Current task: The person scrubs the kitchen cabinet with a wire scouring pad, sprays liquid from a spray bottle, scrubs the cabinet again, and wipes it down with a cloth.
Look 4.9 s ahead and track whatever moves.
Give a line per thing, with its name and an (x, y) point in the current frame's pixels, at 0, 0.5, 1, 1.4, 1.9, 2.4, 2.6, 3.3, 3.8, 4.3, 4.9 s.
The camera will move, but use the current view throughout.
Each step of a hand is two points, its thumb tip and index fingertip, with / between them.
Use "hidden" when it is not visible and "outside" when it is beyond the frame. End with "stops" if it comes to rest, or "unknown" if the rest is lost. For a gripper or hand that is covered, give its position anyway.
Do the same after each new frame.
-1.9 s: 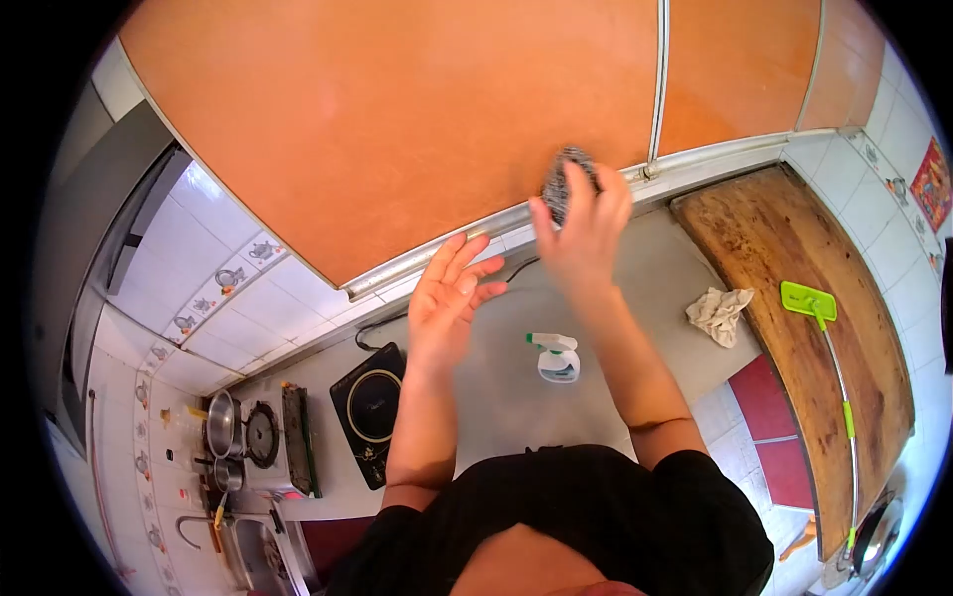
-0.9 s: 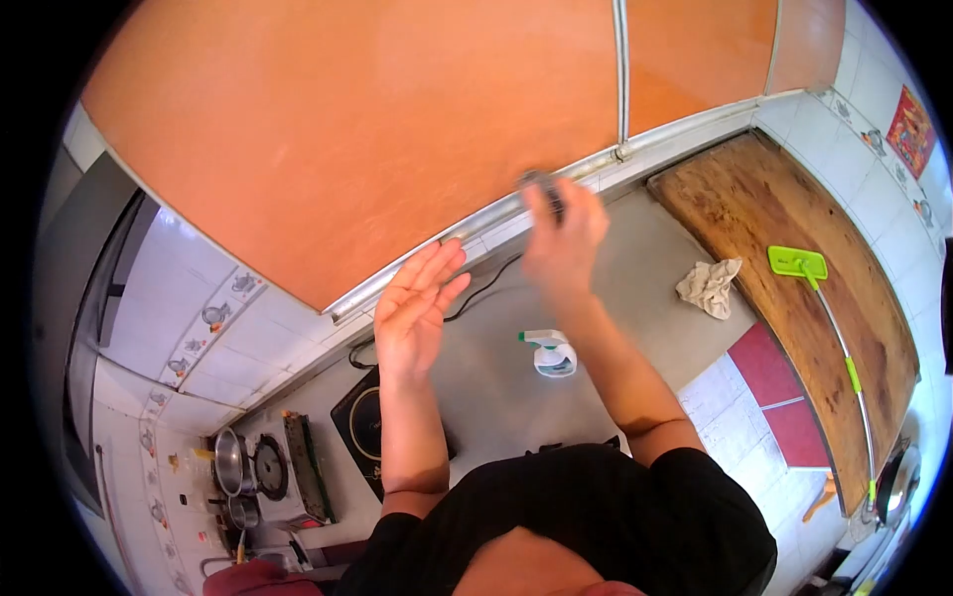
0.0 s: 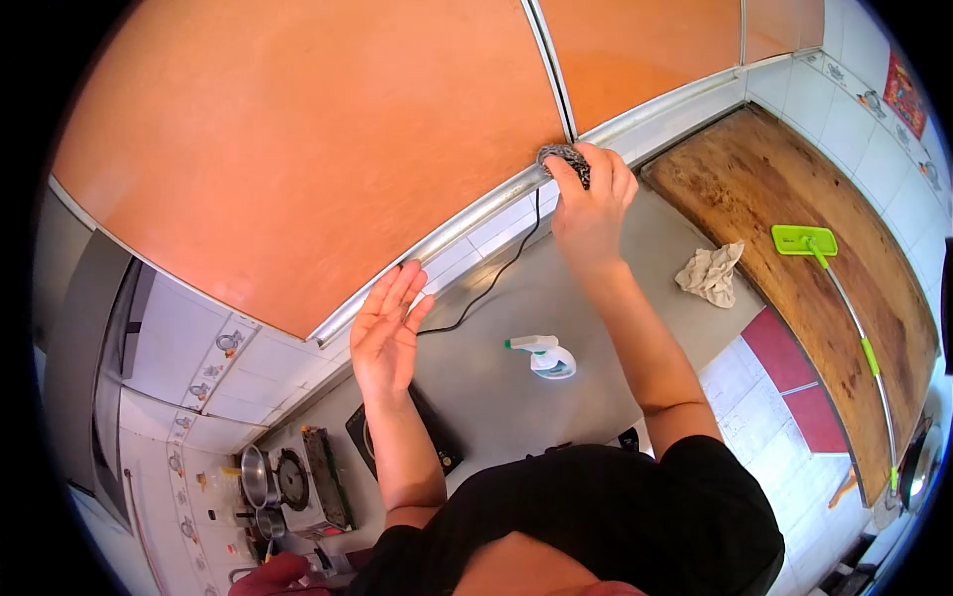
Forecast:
steel wire scouring pad: (564, 165) (572, 157) (576, 151) (576, 156) (543, 177) (540, 176) (557, 169) (580, 159) (578, 109) (594, 146) (552, 46)
left hand: (393, 311)/(396, 268) (398, 303)/(403, 263) (415, 289)/(422, 248) stops
right hand: (556, 179)/(553, 157) (569, 176)/(565, 151) (576, 165)/(569, 142) (577, 173)/(567, 148) (551, 190)/(548, 165) (542, 197)/(536, 172) (559, 186)/(555, 164) (584, 179)/(577, 156) (592, 131)/(570, 103) (598, 160)/(578, 137) (560, 69)/(537, 38)

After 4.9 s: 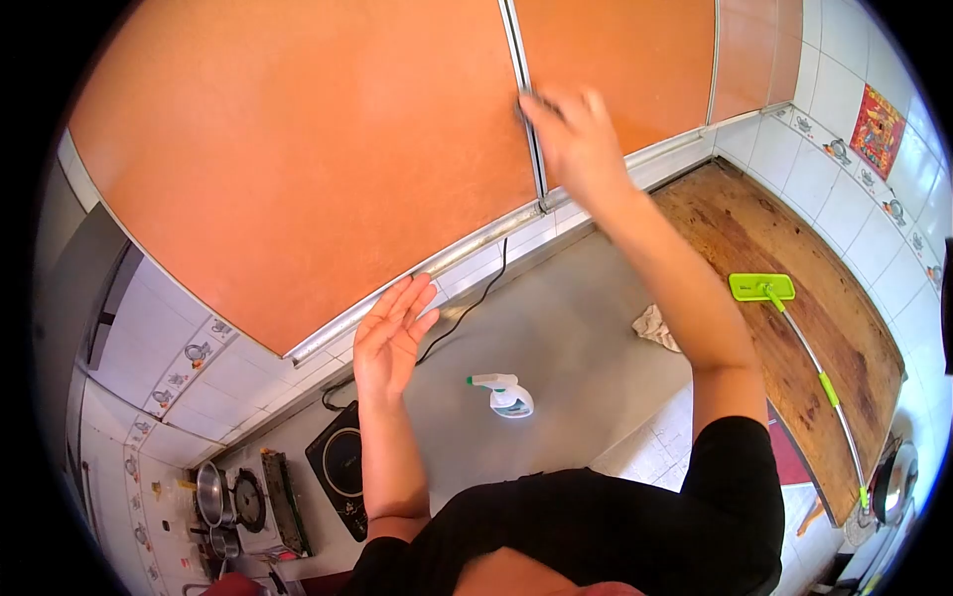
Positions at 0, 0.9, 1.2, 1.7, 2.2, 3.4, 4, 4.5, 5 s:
steel wire scouring pad: (539, 109) (541, 144) (547, 182) (499, 87) (489, 78) (533, 196) (524, 304) (516, 246) (487, 229)
right hand: (543, 130)/(528, 101) (546, 170)/(523, 141) (549, 202)/(536, 177) (514, 109)/(488, 82) (505, 101)/(476, 79) (526, 213)/(524, 196) (523, 292)/(522, 286) (512, 262)/(515, 232) (479, 242)/(485, 228)

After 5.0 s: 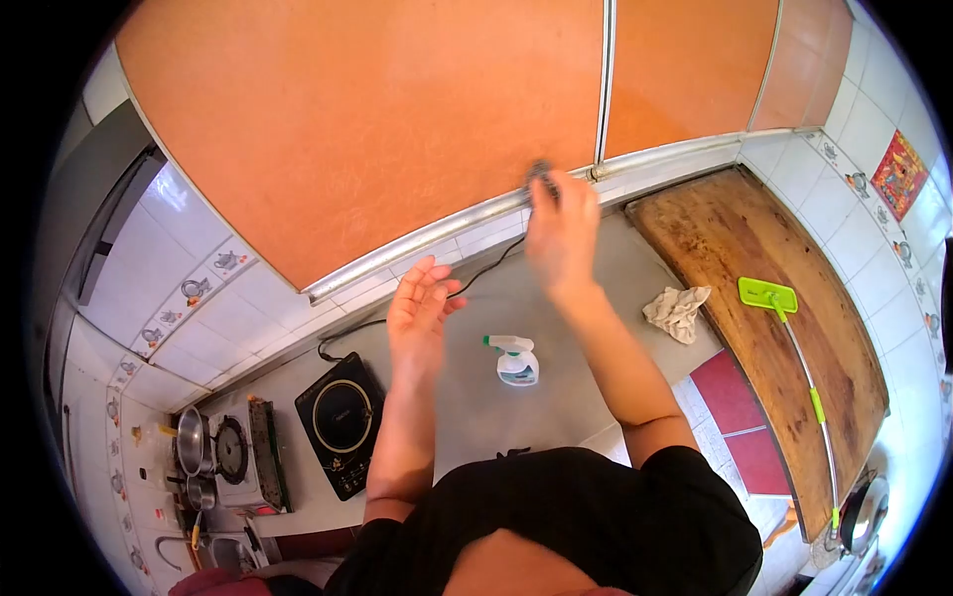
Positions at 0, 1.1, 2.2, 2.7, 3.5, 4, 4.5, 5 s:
steel wire scouring pad: (543, 185) (564, 185) (498, 168) (501, 167) (550, 67) (547, 38) outside (607, 2)
left hand: (437, 290)/(431, 259) (380, 291)/(378, 256) (369, 296)/(371, 262) stops
right hand: (534, 196)/(541, 183) (547, 205)/(545, 173) (515, 205)/(494, 162) (516, 192)/(503, 156) (548, 102)/(541, 61) (550, 74)/(537, 33) outside (617, 33)/outside

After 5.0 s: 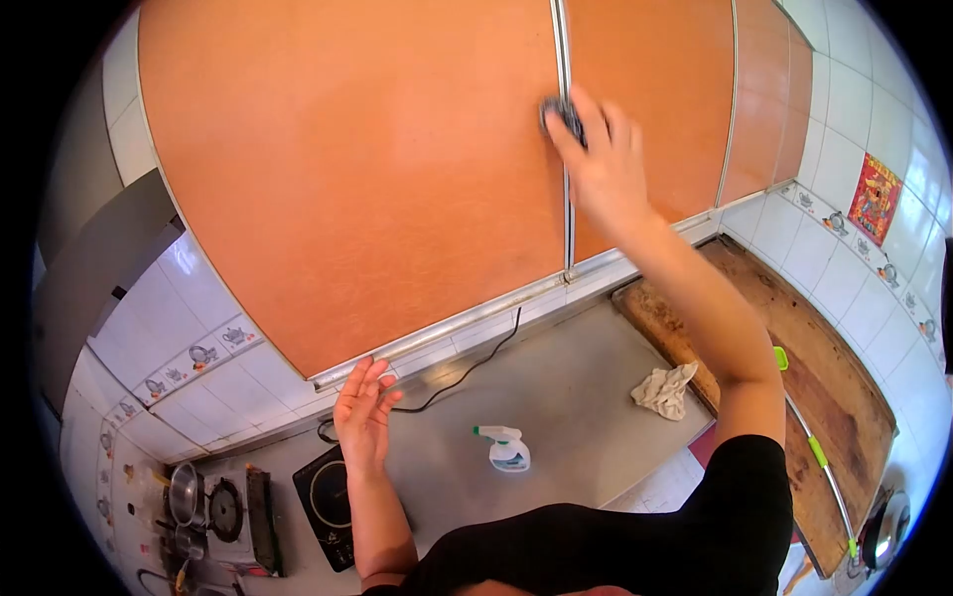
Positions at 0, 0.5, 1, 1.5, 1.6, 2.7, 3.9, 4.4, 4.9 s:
steel wire scouring pad: (563, 121) (567, 110) (554, 32) (563, 16) (570, 92) outside (526, 68) (566, 43) (421, 111)
right hand: (574, 149)/(554, 117) (573, 124)/(560, 97) (569, 63)/(551, 35) (575, 54)/(558, 22) (583, 113)/(565, 85) (573, 12)/outside (561, 76)/(530, 48) (586, 69)/(558, 38) (445, 143)/(422, 112)

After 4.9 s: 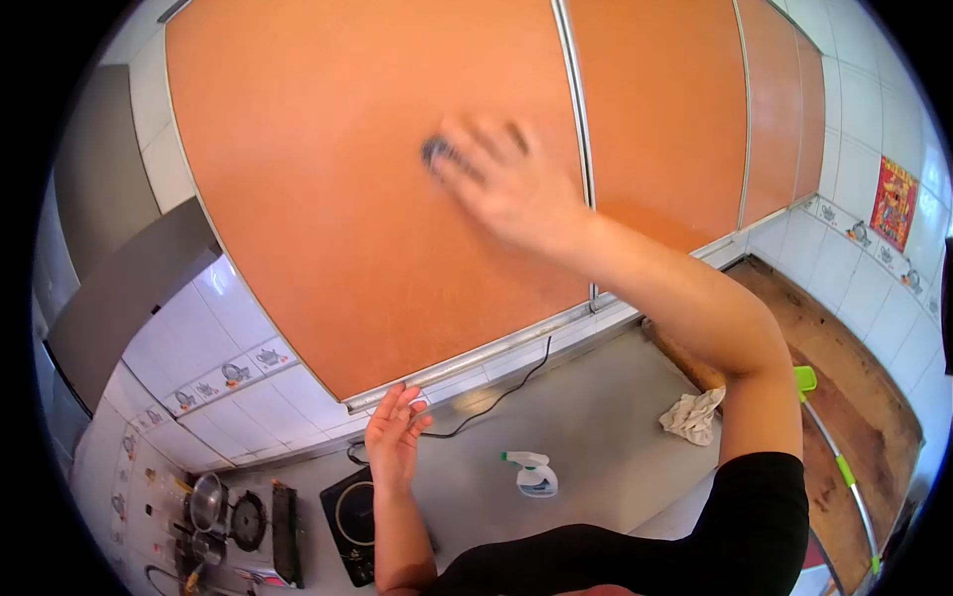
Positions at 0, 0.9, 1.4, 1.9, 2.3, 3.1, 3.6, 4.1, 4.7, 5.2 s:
steel wire scouring pad: (445, 155) (633, 454) (633, 437) (613, 251) (559, 113) (475, 145) (487, 106) (559, 358) (615, 394) (506, 161)
left hand: (402, 409)/(400, 383) (508, 201)/(496, 129) (543, 239)/(545, 174) (512, 418)/(520, 387) (440, 392)/(443, 367) (441, 393)/(443, 368) (441, 393)/(443, 367) (456, 410)/(451, 380) (457, 398)/(455, 369) (450, 398)/(457, 378)
right hand: (470, 185)/(447, 156) (635, 468)/(630, 449) (635, 451)/(629, 431) (621, 270)/(606, 238) (573, 139)/(548, 118) (490, 173)/(464, 149) (499, 136)/(473, 109) (573, 380)/(553, 363) (620, 397)/(617, 384) (511, 191)/(493, 155)

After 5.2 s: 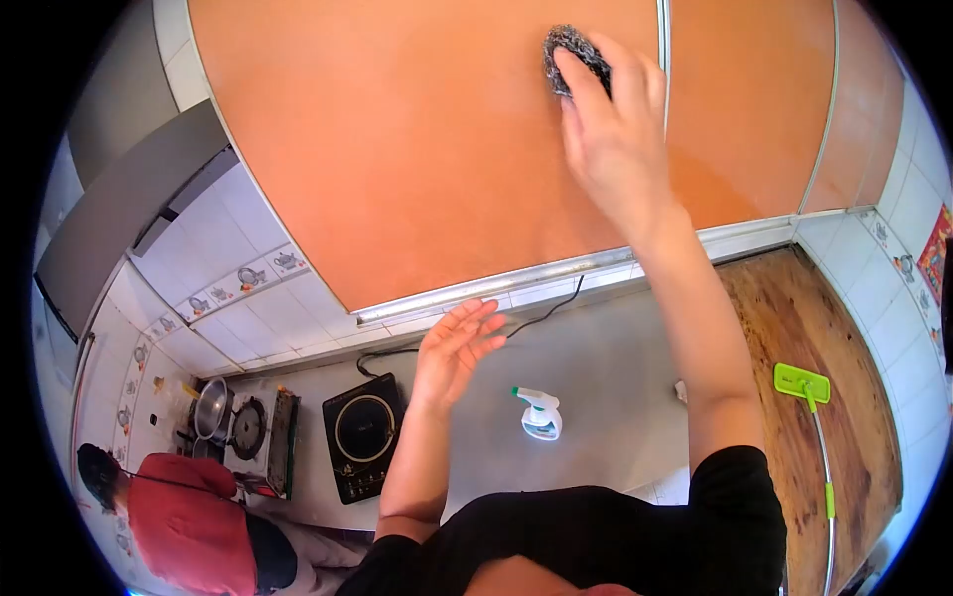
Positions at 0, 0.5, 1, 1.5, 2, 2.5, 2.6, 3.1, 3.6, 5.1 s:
steel wire scouring pad: (576, 64) (522, 82) (526, 57) (422, 65) (402, 112) (354, 231) (314, 227) (351, 254) (353, 251) (311, 211)
left hand: (469, 323)/(480, 302) (450, 327)/(459, 305) (442, 333)/(448, 307) (428, 342)/(433, 314) (433, 354)/(439, 327) (373, 347)/(335, 315) (372, 342)/(328, 316) (386, 348)/(344, 317) stops
right hand: (577, 100)/(562, 54) (527, 117)/(509, 79) (511, 107)/(479, 66) (451, 109)/(391, 87) (441, 125)/(391, 103) (384, 250)/(343, 231) (342, 247)/(312, 229) (372, 283)/(349, 263) (371, 284)/(342, 272) (336, 249)/(310, 226)

